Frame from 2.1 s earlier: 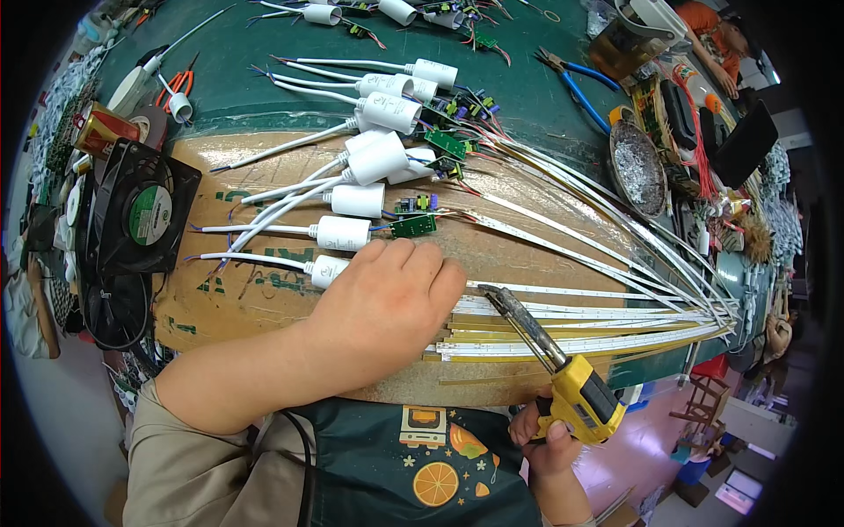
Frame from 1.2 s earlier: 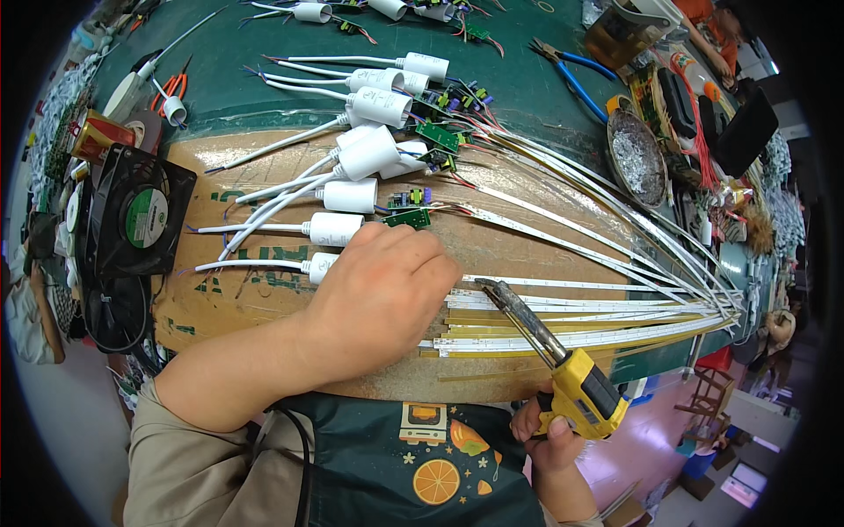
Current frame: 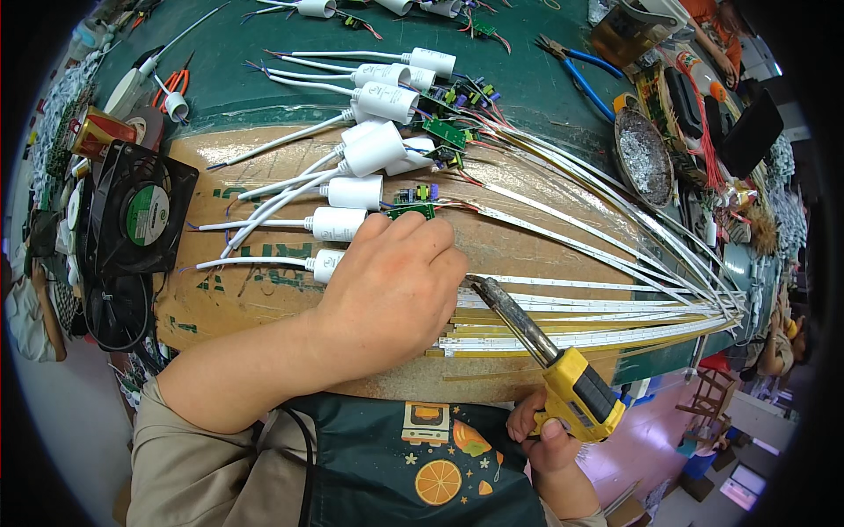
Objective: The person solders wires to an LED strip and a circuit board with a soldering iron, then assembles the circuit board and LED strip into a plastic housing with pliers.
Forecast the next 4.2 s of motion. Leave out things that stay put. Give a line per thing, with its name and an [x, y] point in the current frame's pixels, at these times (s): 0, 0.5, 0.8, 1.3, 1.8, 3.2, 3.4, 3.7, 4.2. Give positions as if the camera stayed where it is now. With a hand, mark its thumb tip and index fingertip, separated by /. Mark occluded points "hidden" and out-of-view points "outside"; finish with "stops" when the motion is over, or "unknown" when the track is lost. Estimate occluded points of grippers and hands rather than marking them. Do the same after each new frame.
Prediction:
yellow soldering gun: [571, 377] [642, 354] [653, 342] stops
white lamp socket with cable and circuit board: [326, 266] [326, 266] [326, 266] [326, 266] [295, 260] [340, 230] stops
left hand: [443, 287]/[450, 277] [441, 286]/[448, 275] [440, 286]/[447, 275] [436, 287]/[448, 275] [408, 284]/[425, 265] unknown
right hand: [548, 426]/[534, 389] [617, 405]/[598, 352] [629, 391]/[613, 336] stops

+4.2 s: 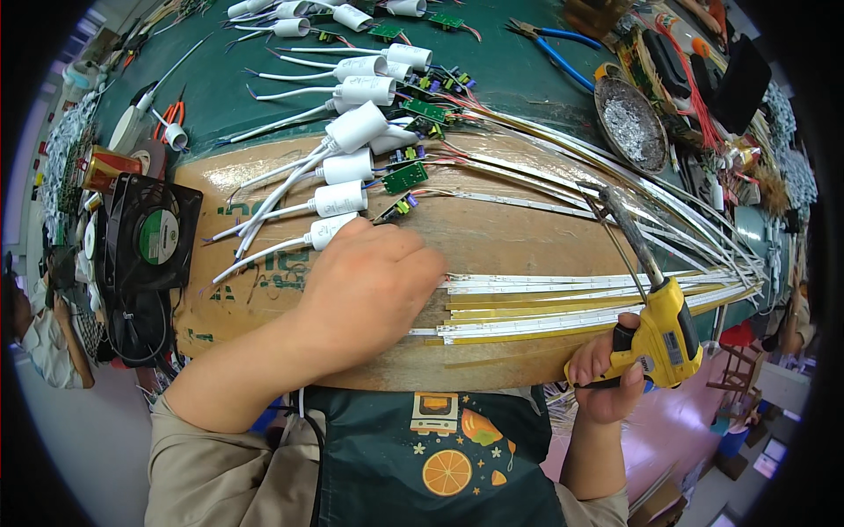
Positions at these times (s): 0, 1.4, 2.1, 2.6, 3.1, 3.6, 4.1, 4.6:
yellow soldering gun: [663, 316] [590, 367] [579, 374] [577, 370] [578, 367] stops
right hand: [640, 370]/[620, 311] [563, 428]/[552, 364] [549, 435]/[540, 375] [551, 427]/[538, 381] [554, 423]/[536, 384] [556, 421]/[542, 379] stops

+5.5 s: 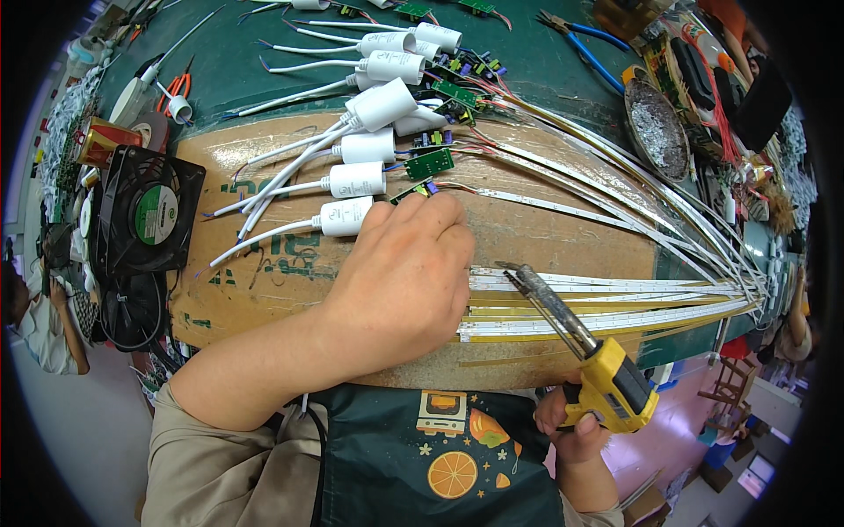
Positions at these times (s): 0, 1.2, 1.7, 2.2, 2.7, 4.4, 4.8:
yellow soldering gun: [608, 368] [623, 382] [592, 380] [596, 377] [591, 373] [591, 377] [585, 373]
right hand: [587, 422]/[566, 371] [595, 442]/[589, 380] [561, 432]/[557, 393] [567, 423]/[562, 406] [562, 419]/[558, 407] [562, 428]/[559, 401] [557, 427]/[551, 397]

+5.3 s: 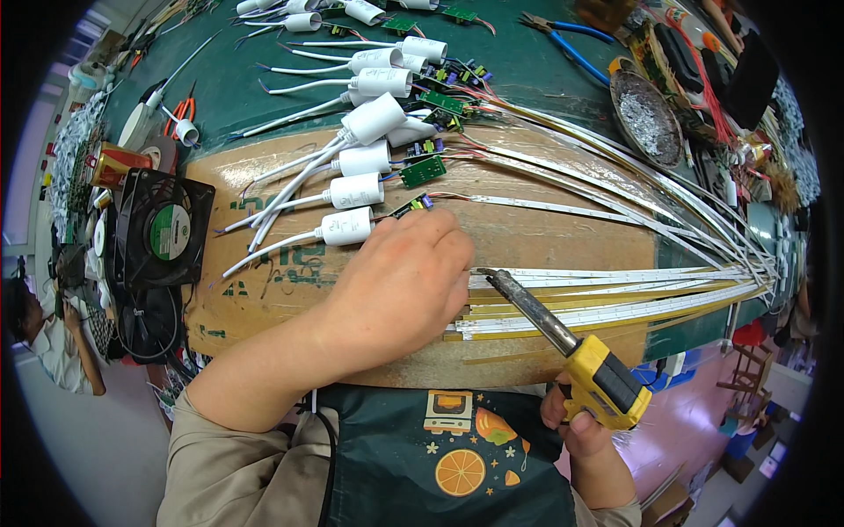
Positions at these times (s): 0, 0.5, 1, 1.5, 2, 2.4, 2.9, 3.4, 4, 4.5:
yellow soldering gun: [595, 364] [670, 331] [678, 322] [679, 320] [681, 325] [680, 327] [679, 324] [684, 321] stops
white lamp socket with cable and circuit board: [315, 399] [315, 401] [317, 401] [318, 408] [376, 238] [345, 227] stops
long white LED strip: [588, 273] [588, 273] [588, 273] [587, 271] [587, 242] [585, 214] stops
left hand: [456, 272]/[455, 264] [455, 273]/[455, 265] [455, 273]/[457, 263] [451, 287]/[461, 260] [386, 263]/[407, 226] [401, 84]/[411, 67] [390, 27]/[404, 13] [412, 293]/[430, 280] [405, 285]/[418, 271] [415, 278]/[430, 262]
right hand: [573, 423]/[560, 384] [640, 385]/[627, 324] [645, 375]/[633, 314] [645, 376]/[634, 313] [648, 378]/[636, 313] [647, 379]/[639, 315] [648, 369]/[636, 311] [652, 373]/[641, 310] stops

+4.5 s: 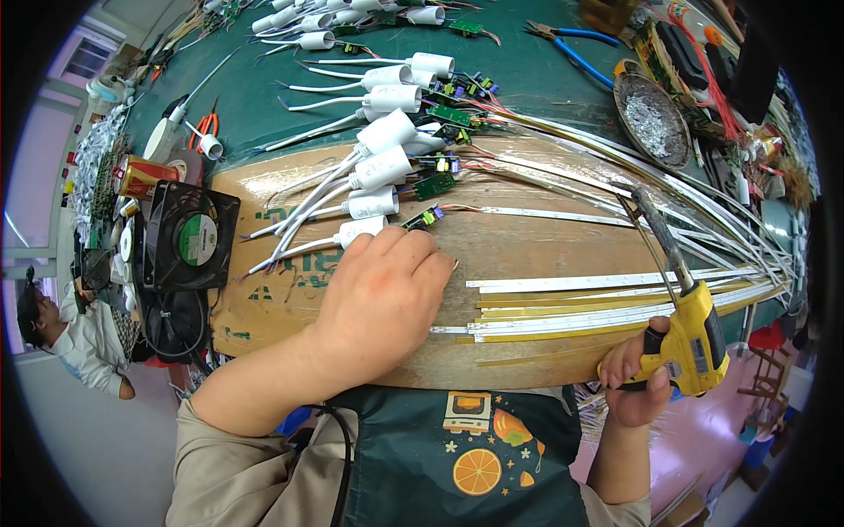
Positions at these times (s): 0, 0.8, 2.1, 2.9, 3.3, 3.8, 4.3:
yellow soldering gun: [694, 320] [641, 368] [612, 368] [601, 367] [601, 364] [611, 361] [766, 291]
left hand: [430, 282]/[443, 267] [432, 306]/[454, 288] [431, 307]/[453, 287] [431, 306]/[450, 288] [435, 304]/[452, 286] stops
right hand: [666, 372]/[651, 314] [607, 429]/[597, 361] [587, 430]/[576, 368] [577, 421]/[570, 387] [579, 419]/[568, 385] [592, 418]/[579, 373] [741, 314]/[735, 265]

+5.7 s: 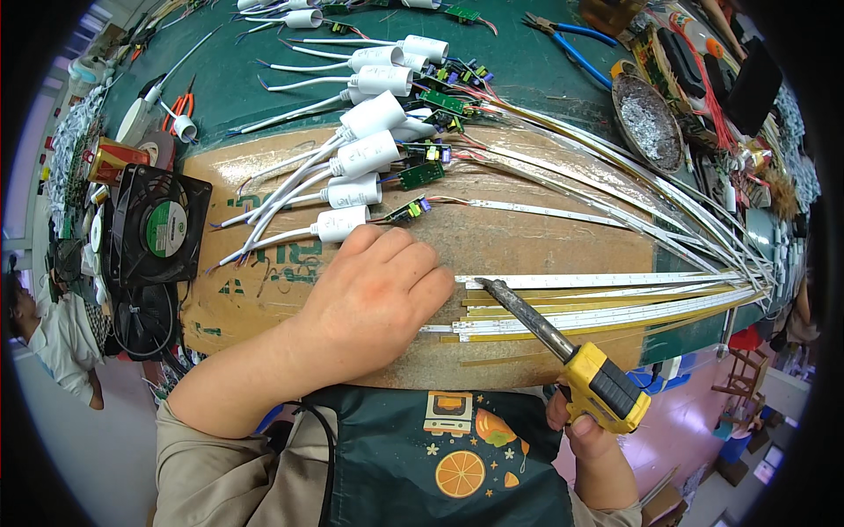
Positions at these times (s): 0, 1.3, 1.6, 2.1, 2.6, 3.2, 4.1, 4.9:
right hand: [569, 424]/[557, 395] [571, 429]/[555, 401] [569, 422]/[551, 390] [577, 424]/[554, 375] [581, 428]/[563, 373] [579, 425]/[565, 372] [579, 426]/[562, 378] [571, 424]/[551, 380]

